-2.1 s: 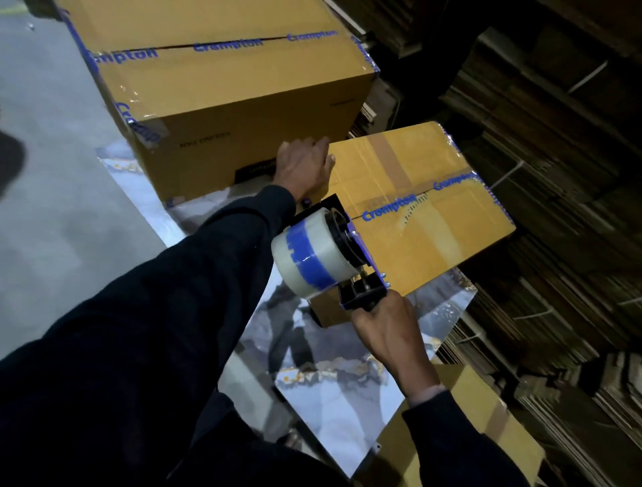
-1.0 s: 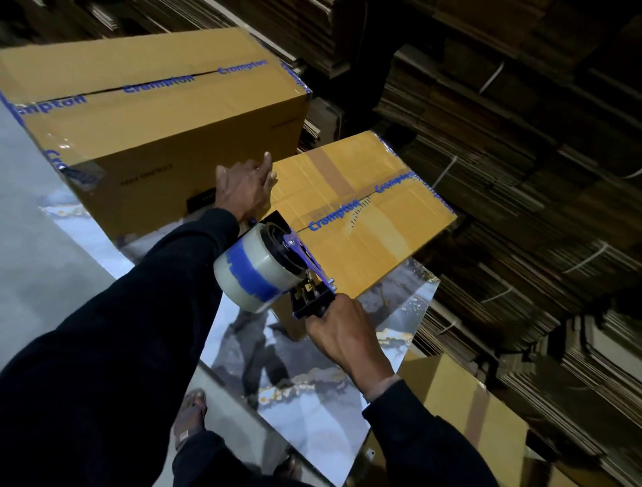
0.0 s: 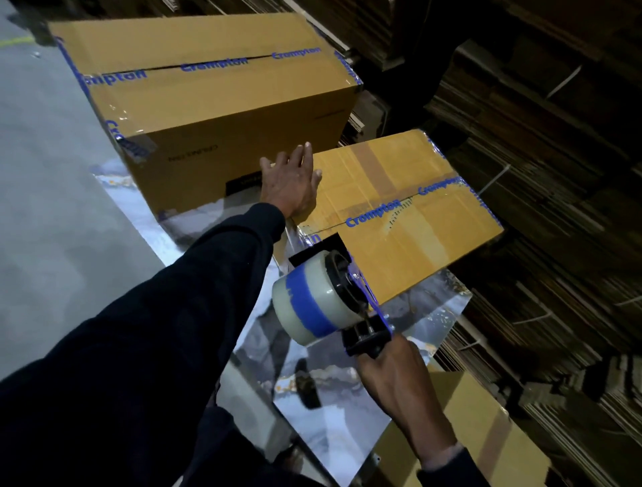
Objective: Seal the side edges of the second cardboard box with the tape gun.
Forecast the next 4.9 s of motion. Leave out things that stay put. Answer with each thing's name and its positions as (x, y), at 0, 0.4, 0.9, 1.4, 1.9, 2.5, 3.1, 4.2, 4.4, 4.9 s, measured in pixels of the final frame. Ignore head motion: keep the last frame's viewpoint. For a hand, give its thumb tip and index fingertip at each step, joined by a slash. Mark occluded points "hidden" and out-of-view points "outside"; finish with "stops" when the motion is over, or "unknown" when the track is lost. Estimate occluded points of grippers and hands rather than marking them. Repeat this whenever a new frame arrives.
blue tape gun: (332, 299) (336, 316) (347, 333) (367, 376) (384, 400) (378, 364) (376, 366) (385, 355) (389, 358) (395, 357)
left hand: (318, 173)/(304, 144) (318, 172)/(306, 146) (329, 189)/(309, 159) (326, 192)/(309, 163) (328, 192)/(312, 163) (328, 187)/(303, 156) stops
right hand: (359, 351)/(376, 368) (367, 368)/(383, 387) (374, 386)/(391, 400) (397, 422)/(414, 436) (420, 455)/(435, 459) (396, 382)/(399, 370) (399, 380)/(392, 373) (419, 356)/(425, 359) (424, 381)/(432, 379) (365, 391)/(380, 406)

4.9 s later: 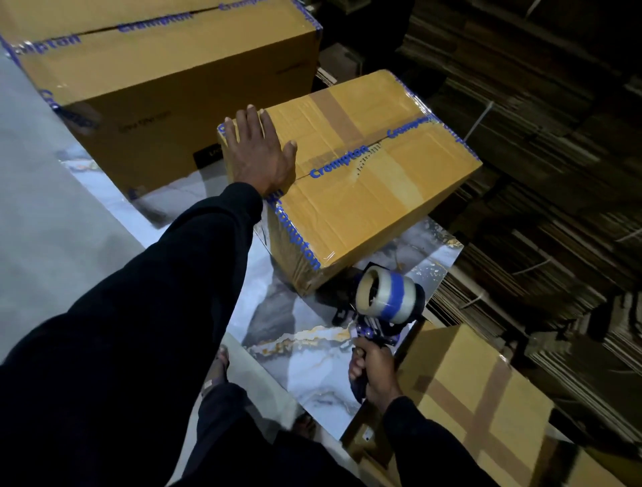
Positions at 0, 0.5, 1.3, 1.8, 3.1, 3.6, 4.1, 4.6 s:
blue tape gun: (379, 311) (357, 315) (355, 321) (358, 309) stops
left hand: (291, 141)/(258, 112) (290, 143)/(257, 114) (290, 141)/(256, 112) (288, 143)/(256, 114) (245, 115)/(254, 112) (194, 98)/(236, 116) (229, 98)/(253, 110) (238, 114)/(260, 128)
right hand: (352, 347)/(366, 359) (329, 345)/(341, 356) (326, 334)/(331, 360) (337, 253)/(347, 244) (263, 193)/(269, 153) (217, 136)/(225, 99) (228, 129)/(238, 91) (271, 200)/(278, 162)

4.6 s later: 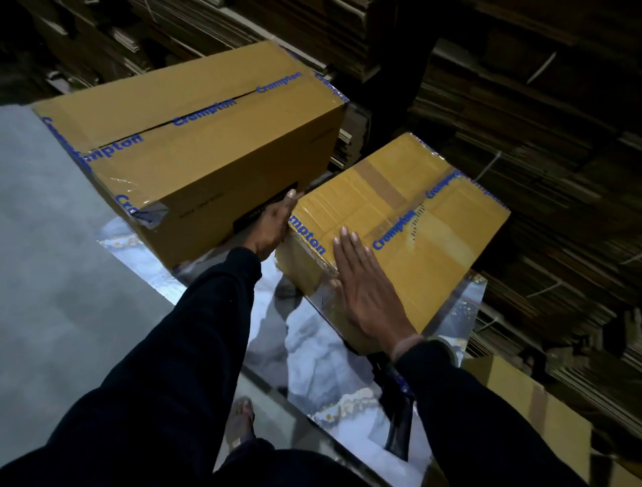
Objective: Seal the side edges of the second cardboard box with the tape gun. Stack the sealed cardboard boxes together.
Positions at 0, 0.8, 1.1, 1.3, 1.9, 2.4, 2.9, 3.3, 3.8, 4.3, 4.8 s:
small Crompton cardboard box: (393, 233) (393, 233) (393, 233) (393, 233) (393, 233) (393, 233) (393, 233) (378, 216) (355, 224) (342, 227) (321, 255)
left hand: (297, 194)/(311, 200) (341, 210)/(323, 180) (342, 211)/(322, 181) (363, 228)/(349, 195) (351, 203)/(331, 171) (350, 203)/(329, 172) (355, 206)/(334, 172) (339, 181)/(322, 151) (303, 209)/(278, 174) (271, 228)/(261, 203) (243, 268)/(231, 249)
right hand: (339, 275)/(344, 239) (355, 286)/(362, 256) (365, 288)/(372, 261) (378, 277)/(409, 259) (393, 279)/(421, 282) (403, 268)/(428, 278) (419, 287)/(405, 277) (419, 252)/(447, 261) (402, 258)/(426, 255) (369, 289)/(411, 274) (357, 334)/(380, 315)

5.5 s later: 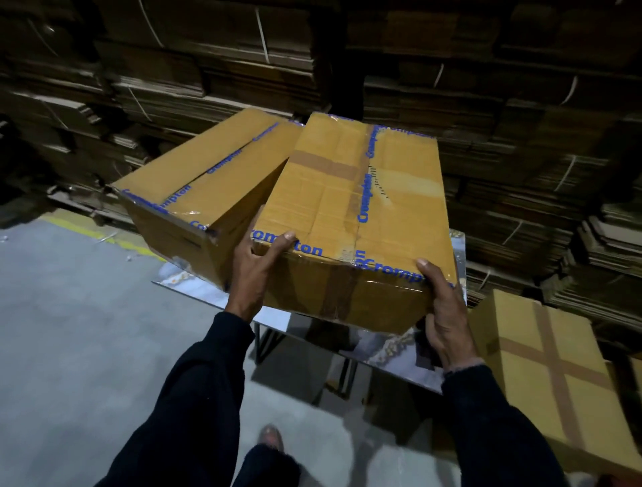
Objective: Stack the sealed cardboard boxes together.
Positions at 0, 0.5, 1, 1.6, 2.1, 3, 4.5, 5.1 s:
blue tape gun: (430, 296) (430, 296) (430, 296) (430, 296) (430, 296) (430, 296) (435, 291) (429, 277)
small Crompton cardboard box: (353, 216) (322, 136) (240, 115) (229, 107) (235, 109) (282, 164) stops
left hand: (293, 231)/(273, 213) (242, 121)/(225, 106) (149, 83)/(139, 88) (130, 62)/(126, 81) (134, 72)/(118, 89) (367, 257)/(354, 231) (411, 278)/(406, 276) (408, 261)/(404, 256)
right hand: (418, 261)/(421, 250) (377, 156)/(377, 159) (278, 92)/(289, 102) (257, 77)/(285, 91) (266, 82)/(292, 98) (381, 245)/(388, 248) (422, 308)/(431, 319) (419, 309)/(419, 306)

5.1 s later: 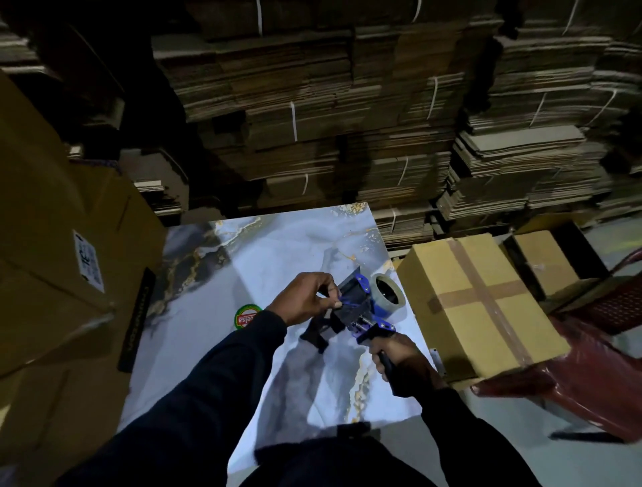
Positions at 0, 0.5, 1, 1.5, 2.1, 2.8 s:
blue tape gun: (367, 309) (365, 315) (385, 309) (374, 317) (366, 321) (372, 314)
left hand: (337, 303)/(330, 301) (336, 315)/(328, 310) (351, 326)/(342, 320) (336, 334)/(329, 331) (331, 333)/(325, 329) (333, 323)/(327, 318)
right hand: (372, 352)/(373, 355) (370, 358)/(363, 355) (390, 343)/(402, 341) (394, 338)/(406, 325) (364, 290)/(361, 277) (365, 358)/(371, 355)

